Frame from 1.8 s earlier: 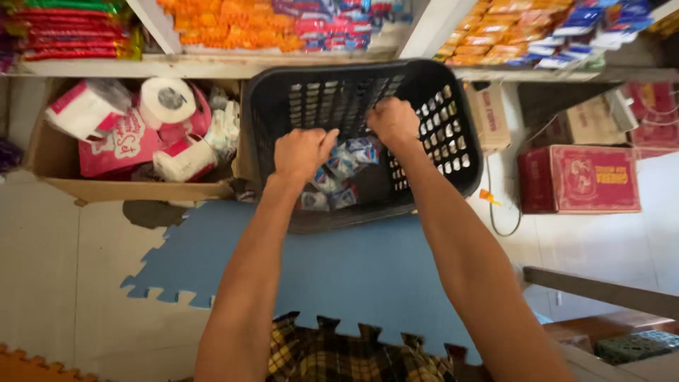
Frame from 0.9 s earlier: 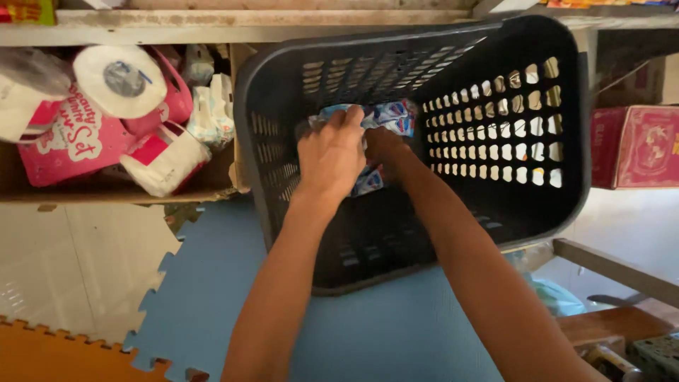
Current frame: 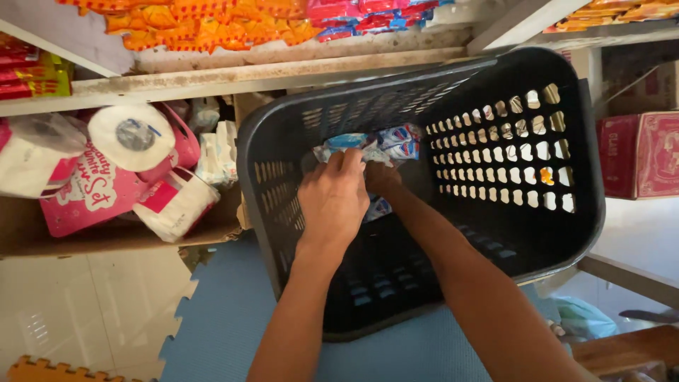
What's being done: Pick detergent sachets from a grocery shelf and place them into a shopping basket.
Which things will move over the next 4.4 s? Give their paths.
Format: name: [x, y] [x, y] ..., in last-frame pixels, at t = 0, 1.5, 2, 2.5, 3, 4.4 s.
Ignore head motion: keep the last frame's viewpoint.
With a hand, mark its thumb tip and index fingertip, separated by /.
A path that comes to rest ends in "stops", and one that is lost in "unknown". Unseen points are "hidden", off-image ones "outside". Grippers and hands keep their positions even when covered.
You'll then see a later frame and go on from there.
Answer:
white and blue Safeguard sachet: [377, 157] [378, 178] [382, 185] [383, 186] [377, 179] [415, 175]
left hand: [361, 167]/[357, 160] [354, 178]/[352, 168] [336, 176]/[344, 168] [330, 176]/[339, 168] [357, 186]/[342, 165] [358, 53]/outside
right hand: [364, 175]/[371, 169] [398, 188]/[400, 193] [401, 204]/[398, 196] [407, 203]/[402, 195] [401, 201]/[398, 188] [408, 186]/[402, 158]

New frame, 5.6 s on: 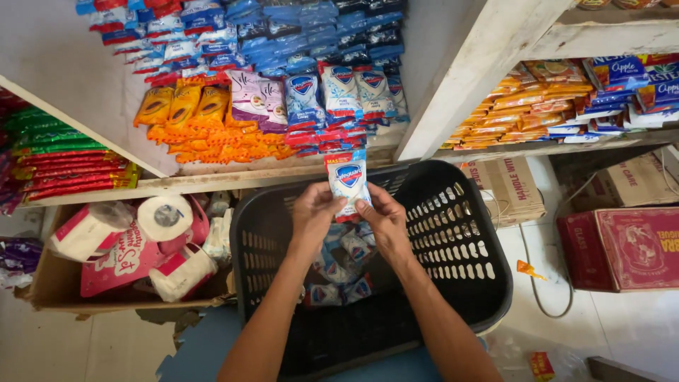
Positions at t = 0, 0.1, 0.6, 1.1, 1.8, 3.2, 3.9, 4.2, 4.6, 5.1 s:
white and blue Safeguard sachet: [348, 184] [346, 182] [360, 106] [395, 83] [399, 103] stops
left hand: [344, 199]/[339, 186] [342, 198]/[337, 186] [357, 120]/[341, 108] [396, 92]/[385, 78] [375, 150]/[370, 136] [317, 220]/[320, 202] [316, 199]/[314, 185] [318, 199]/[316, 185] [320, 199]/[317, 185] [314, 198]/[310, 185]
right hand: [360, 203]/[359, 184] [361, 202]/[360, 185] [366, 199]/[360, 196] [360, 204]/[353, 201] [360, 207]/[355, 201] [327, 246]/[325, 241] [338, 267]/[335, 260] [353, 281]/[350, 272] [342, 270]/[340, 261] [340, 245]/[339, 234]

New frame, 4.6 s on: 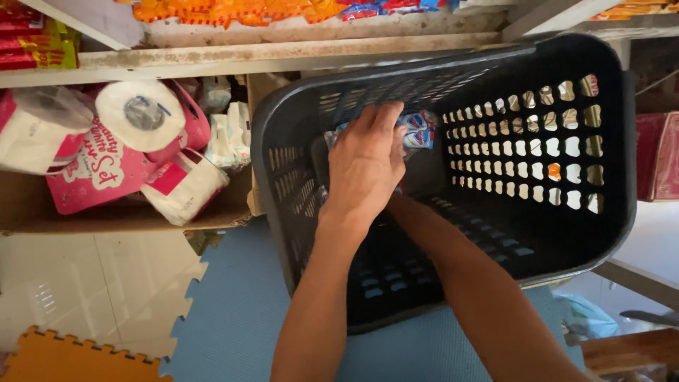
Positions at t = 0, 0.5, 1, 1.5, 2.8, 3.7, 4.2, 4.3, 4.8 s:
white and blue Safeguard sachet: hidden hidden [423, 165] [403, 151] [466, 180] [444, 181] [412, 148] [418, 159] [440, 145]
left hand: [402, 130]/[399, 106] [399, 132]/[391, 107] [412, 143]/[418, 133] [400, 143]/[383, 119] [444, 222]/[457, 204] [443, 197]/[438, 188] [416, 169]/[411, 152] [413, 166]/[408, 153] [424, 166]/[429, 151]
right hand: [377, 197]/[374, 184] [379, 169]/[377, 154] [445, 195]/[434, 179] [477, 177]/[455, 147] [522, 181]/[517, 164] [495, 168]/[489, 160] [445, 220]/[481, 178] [428, 234]/[458, 204] [428, 210]/[472, 180]

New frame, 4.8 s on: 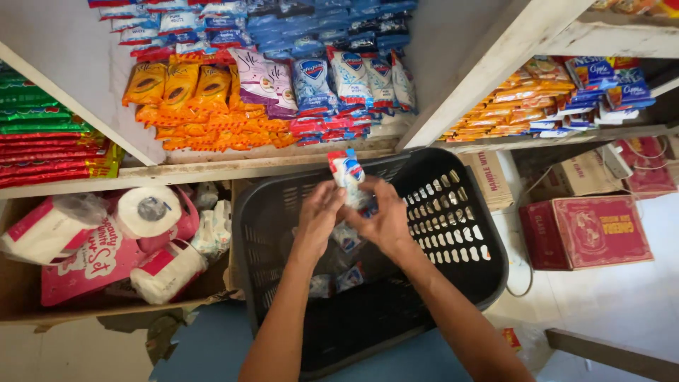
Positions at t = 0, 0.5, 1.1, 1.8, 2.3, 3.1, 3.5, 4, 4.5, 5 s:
white and blue Safeguard sachet: [349, 178] [364, 128] [376, 70] [357, 65] stops
left hand: [342, 192]/[346, 186] [340, 188]/[344, 162] [338, 186]/[341, 157] [337, 183]/[341, 157] [335, 183]/[340, 157] [328, 176]/[323, 166] [320, 173]/[317, 161] [319, 164]/[319, 157] [322, 167]/[324, 160] [317, 181]/[313, 172]
right hand: [342, 211]/[360, 186] [363, 154]/[381, 146] [374, 89]/[392, 78] [368, 122]/[401, 87] [371, 121]/[404, 88] [331, 212]/[329, 198] [317, 222]/[317, 213] [316, 218]/[317, 214] [316, 220]/[318, 217] [331, 213]/[332, 204]

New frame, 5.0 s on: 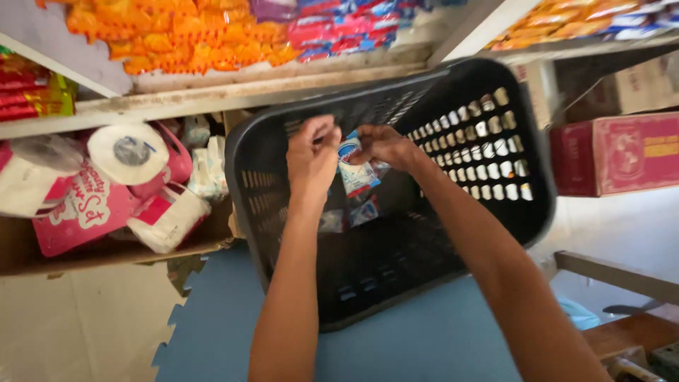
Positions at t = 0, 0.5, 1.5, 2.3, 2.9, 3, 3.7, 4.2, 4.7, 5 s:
white and blue Safeguard sachet: [356, 166] [371, 156] [356, 124] [352, 138] [352, 126] [351, 124] [349, 126] [347, 122] outside outside
left hand: [338, 130]/[332, 118] [358, 140]/[356, 140] [323, 121]/[325, 123] [322, 122]/[323, 122] [334, 129]/[331, 110] [335, 127]/[330, 113] [345, 128]/[337, 109] [346, 130]/[339, 110] [349, 132]/[340, 94] [345, 140]/[335, 88]
right hand: [352, 164]/[352, 153] [391, 133]/[387, 129] [393, 131]/[391, 124] [387, 135]/[388, 137] [389, 134]/[389, 117] [386, 137]/[387, 116] [376, 152]/[371, 134] [343, 172]/[352, 132] [372, 42]/[393, 12] outside

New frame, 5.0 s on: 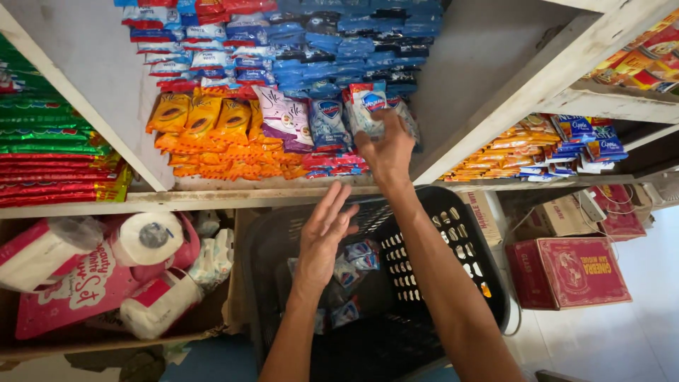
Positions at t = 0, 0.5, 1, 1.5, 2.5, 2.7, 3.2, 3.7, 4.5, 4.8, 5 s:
white and blue Safeguard sachet: [320, 322] [320, 322] [320, 322] [320, 322] [320, 322] [320, 322] [320, 322] hidden hidden [325, 295] [338, 267]
left hand: [343, 216]/[336, 184] [343, 214]/[338, 185] [344, 215]/[339, 186] [339, 210]/[335, 186] [339, 212]/[337, 192] [334, 201]/[332, 188] [330, 207]/[323, 192] [346, 231]/[347, 229] [332, 243]/[329, 230] [329, 236]/[324, 222] [328, 235]/[323, 222]
right hand: [364, 134]/[378, 115] [350, 129]/[367, 107] [330, 153]/[322, 128] [337, 156]/[335, 129] [370, 151]/[379, 108] [365, 160]/[373, 124] [326, 257]/[327, 250] [309, 280]/[309, 274] [309, 304]/[307, 299] [321, 296]/[317, 290] [354, 280]/[346, 269]

